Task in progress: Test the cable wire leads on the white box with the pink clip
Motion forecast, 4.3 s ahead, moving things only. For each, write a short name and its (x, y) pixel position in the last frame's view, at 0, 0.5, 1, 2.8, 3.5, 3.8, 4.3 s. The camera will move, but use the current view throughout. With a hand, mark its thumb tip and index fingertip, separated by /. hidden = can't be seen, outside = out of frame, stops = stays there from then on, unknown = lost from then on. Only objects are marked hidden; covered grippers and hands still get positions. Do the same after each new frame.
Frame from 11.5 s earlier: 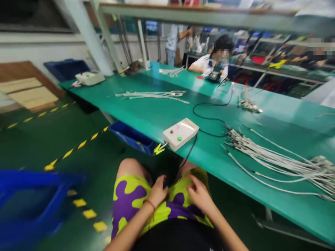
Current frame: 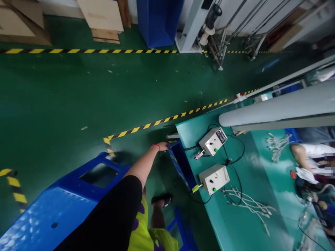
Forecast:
white tester box with pink clip: (213, 141) (213, 141) (213, 141) outside (248, 250) (240, 238) outside
left hand: (174, 141)/(172, 139) (163, 151)/(165, 145) (213, 213)/(208, 204) outside outside outside/(253, 243) outside

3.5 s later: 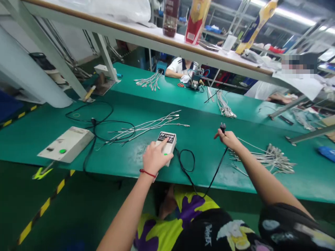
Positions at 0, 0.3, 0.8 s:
white tester box with pink clip: (164, 147) (164, 148) (173, 146)
left hand: (170, 153)/(167, 138) (166, 152)/(162, 138) (178, 151)/(173, 137)
right hand: (214, 133)/(216, 140) (210, 148)/(211, 152) (193, 186)/(190, 179)

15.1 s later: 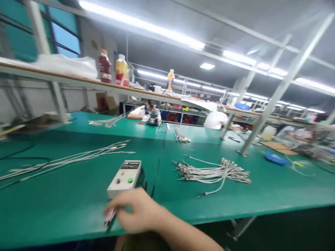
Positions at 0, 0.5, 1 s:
white tester box with pink clip: (126, 178) (132, 180) (139, 185)

